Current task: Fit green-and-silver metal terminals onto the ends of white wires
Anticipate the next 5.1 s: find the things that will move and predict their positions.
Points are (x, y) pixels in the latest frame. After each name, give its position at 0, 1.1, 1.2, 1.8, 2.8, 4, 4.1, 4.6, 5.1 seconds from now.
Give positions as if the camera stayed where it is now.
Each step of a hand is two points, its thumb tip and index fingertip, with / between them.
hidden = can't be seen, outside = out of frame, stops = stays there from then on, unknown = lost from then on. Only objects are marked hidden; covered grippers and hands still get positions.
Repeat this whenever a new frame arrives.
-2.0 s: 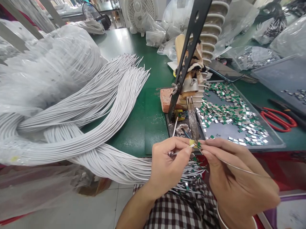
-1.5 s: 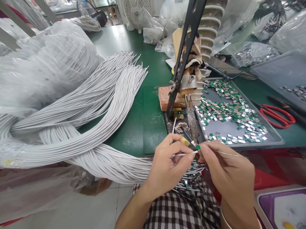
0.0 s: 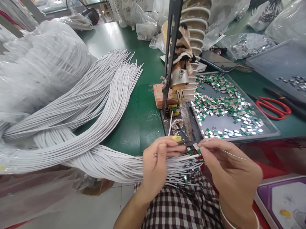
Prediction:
thin silver solder wire: (229, 153) (220, 164) (221, 166) (222, 162) (230, 121) (223, 152) (224, 153) (227, 157) (226, 156)
green-and-silver terminal: (197, 148) (189, 151) (189, 151) (189, 151) (189, 151) hidden hidden hidden hidden
white wire: hidden (184, 160) (184, 160) (186, 157) (184, 157) (176, 153) (176, 153) (175, 147) (176, 149)
left hand: (163, 139)/(175, 147) (185, 158)/(184, 169) (186, 158)/(185, 167) (187, 156)/(184, 165) (187, 153)/(188, 159) (182, 149)/(185, 159) (182, 150)/(183, 160) (181, 144)/(181, 155) (181, 147)/(181, 156)
right hand: (202, 147)/(203, 146) (192, 159)/(186, 161) (192, 159)/(185, 159) (192, 156)/(186, 160) (210, 118)/(206, 122) (192, 147)/(190, 144) (195, 147)/(190, 145) (200, 149)/(193, 141) (206, 148)/(195, 150)

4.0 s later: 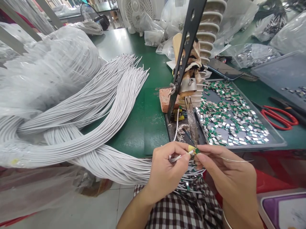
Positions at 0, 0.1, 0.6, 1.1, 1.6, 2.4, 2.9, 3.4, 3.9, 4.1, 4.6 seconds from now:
thin silver solder wire: (229, 160) (230, 160) (233, 165) (232, 164) (226, 162) (231, 166) (228, 162) (241, 178) (230, 178) (226, 168) (231, 167)
green-and-silver terminal: (197, 151) (197, 151) (199, 149) (197, 150) (195, 148) (196, 144) (194, 149) (201, 142) stops
white wire: (181, 157) (182, 157) (181, 151) (181, 154) (181, 157) (178, 148) (181, 155) (189, 150) stops
white wire: hidden hidden hidden hidden hidden hidden hidden hidden (192, 167) (193, 168) (184, 159)
left hand: (187, 153)/(190, 164) (187, 155)/(188, 165) (187, 149)/(187, 160) (186, 151)/(186, 160) (193, 155)/(190, 163) (194, 147)/(184, 153) (194, 156)/(185, 161) (193, 168)/(193, 160) (189, 160)/(191, 176) (191, 160)/(193, 176) (190, 159)/(194, 162)
right hand: (197, 152)/(195, 149) (200, 152)/(195, 150) (205, 155)/(199, 147) (212, 155)/(200, 155) (201, 151)/(196, 153) (203, 151)/(203, 148) (205, 151)/(199, 144) (199, 166)/(202, 163) (197, 166)/(191, 166) (197, 164)/(196, 173) unknown

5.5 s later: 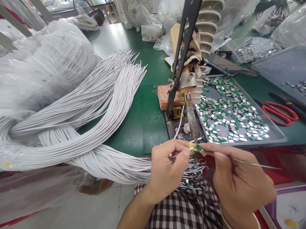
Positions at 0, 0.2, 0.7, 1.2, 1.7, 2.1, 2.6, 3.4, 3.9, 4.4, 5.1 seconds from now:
thin silver solder wire: (244, 162) (232, 163) (233, 165) (233, 156) (238, 168) (236, 170) (229, 158) (238, 182) (233, 173) (230, 169) (238, 128)
green-and-silver terminal: (200, 149) (197, 146) (198, 148) (192, 143) (195, 141) (192, 140) (197, 153) hidden hidden hidden hidden
white wire: (179, 155) (177, 154) (177, 156) (177, 155) (176, 152) (176, 152) (181, 162) hidden hidden hidden hidden
white wire: hidden hidden hidden hidden hidden hidden hidden (196, 169) (195, 167) (190, 162) (183, 159)
left hand: (185, 148)/(192, 159) (184, 146)/(192, 156) (185, 148)/(191, 159) (187, 150)/(190, 160) (187, 147)/(192, 158) (188, 148)/(191, 158) (187, 155)/(193, 167) (202, 177)/(203, 177) (194, 163)/(195, 169) (189, 160)/(189, 169) (190, 157)/(191, 159)
right hand: (213, 151)/(205, 146) (205, 150)/(201, 148) (206, 154)/(201, 152) (206, 147)/(196, 144) (206, 150)/(205, 145) (203, 152)/(202, 147) (202, 150)/(200, 151) (200, 165)/(196, 169) (201, 164)/(195, 171) (198, 160)/(194, 169) (211, 120)/(212, 128)

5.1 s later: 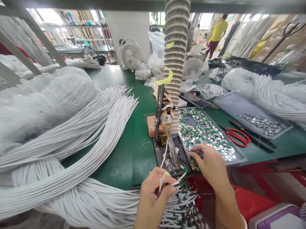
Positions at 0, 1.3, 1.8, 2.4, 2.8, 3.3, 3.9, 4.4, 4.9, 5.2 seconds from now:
thin silver solder wire: (210, 151) (203, 180) (208, 185) (205, 183) (202, 180) (205, 183) (218, 198) (210, 191) (209, 191) (211, 163)
green-and-silver terminal: hidden (179, 172) (181, 173) (179, 172) (178, 170) (178, 167) (183, 180) hidden hidden hidden
white wire: (170, 185) (166, 184) (165, 182) (164, 181) (165, 182) (164, 177) (172, 190) hidden hidden hidden
white wire: hidden hidden hidden hidden hidden hidden hidden (181, 189) (180, 187) (173, 185)
left hand: (175, 182)/(177, 185) (172, 177)/(176, 187) (172, 175)/(174, 186) (171, 174)/(173, 184) (176, 177)/(174, 188) (177, 173)/(173, 180) (180, 188)/(178, 196) (181, 187)/(184, 194) (182, 185)/(182, 194) (179, 183)/(180, 190)
right hand: (190, 145)/(193, 151) (181, 171)/(177, 172) (188, 175)/(183, 173) (187, 176)/(182, 174) (184, 170)/(178, 172) (186, 172)/(183, 170) (195, 185)/(188, 176) (186, 186)/(184, 188) (184, 186)/(181, 194) (193, 161)/(191, 165)

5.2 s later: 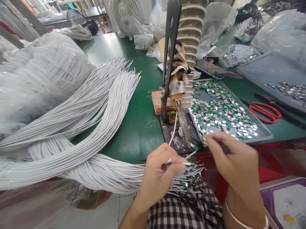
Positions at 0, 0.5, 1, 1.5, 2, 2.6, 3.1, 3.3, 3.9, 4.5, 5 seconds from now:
thin silver solder wire: (229, 142) (233, 137) (223, 157) (226, 163) (225, 166) (223, 154) (222, 166) (222, 166) (237, 188) (225, 160) (242, 132)
green-and-silver terminal: hidden (209, 134) (190, 147) (193, 150) (192, 150) (187, 145) (188, 145) (185, 145) hidden hidden hidden
white wire: (183, 163) (179, 155) (177, 155) (175, 157) (175, 158) (173, 157) (173, 156) (173, 159) hidden hidden hidden
white wire: hidden hidden hidden hidden hidden hidden hidden hidden (190, 171) (191, 169) (179, 161)
left hand: (191, 162)/(191, 168) (183, 152)/(185, 162) (184, 150)/(188, 158) (183, 152)/(186, 161) (184, 152)/(187, 161) (185, 153)/(185, 162) (184, 151)/(186, 160) (185, 154)/(186, 164) (191, 170)/(198, 171) (190, 165)/(193, 170) (184, 157)/(189, 164)
right hand: (206, 139)/(203, 143) (206, 134)/(206, 138) (192, 147)/(192, 148) (202, 152)/(197, 150) (196, 153)/(193, 151) (202, 149)/(191, 149) (195, 151)/(193, 148) (198, 156)/(195, 154) (198, 167)/(195, 172) (201, 152)/(198, 162) (210, 128)/(210, 133)

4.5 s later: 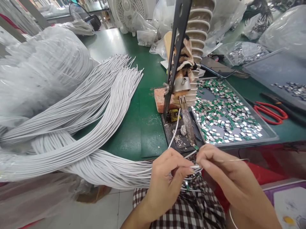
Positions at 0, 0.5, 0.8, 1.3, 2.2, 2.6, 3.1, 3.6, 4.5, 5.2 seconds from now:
thin silver solder wire: (229, 160) (248, 132) (227, 156) (238, 162) (233, 165) (226, 158) (229, 166) (226, 164) (230, 168) hidden
green-and-silver terminal: hidden (213, 135) (194, 147) (197, 150) (196, 150) (192, 147) (191, 144) (189, 143) (190, 144) hidden
white wire: (193, 167) (181, 159) (180, 156) (177, 158) (176, 158) (176, 157) (174, 153) (174, 155) (174, 157) hidden
left hand: (192, 164)/(196, 169) (187, 156)/(191, 162) (186, 151)/(192, 160) (184, 152)/(189, 161) (184, 153)/(188, 163) (188, 155)/(189, 164) (188, 150)/(186, 159) (188, 153)/(186, 162) (188, 153)/(186, 162) (192, 192)/(190, 181)
right hand: (204, 152)/(201, 161) (214, 127)/(213, 133) (195, 148)/(197, 149) (213, 152)/(201, 142) (205, 156)/(201, 155) (203, 148)/(193, 150) (200, 150)/(199, 146) (200, 152)/(197, 149) (201, 154)/(200, 151) unknown

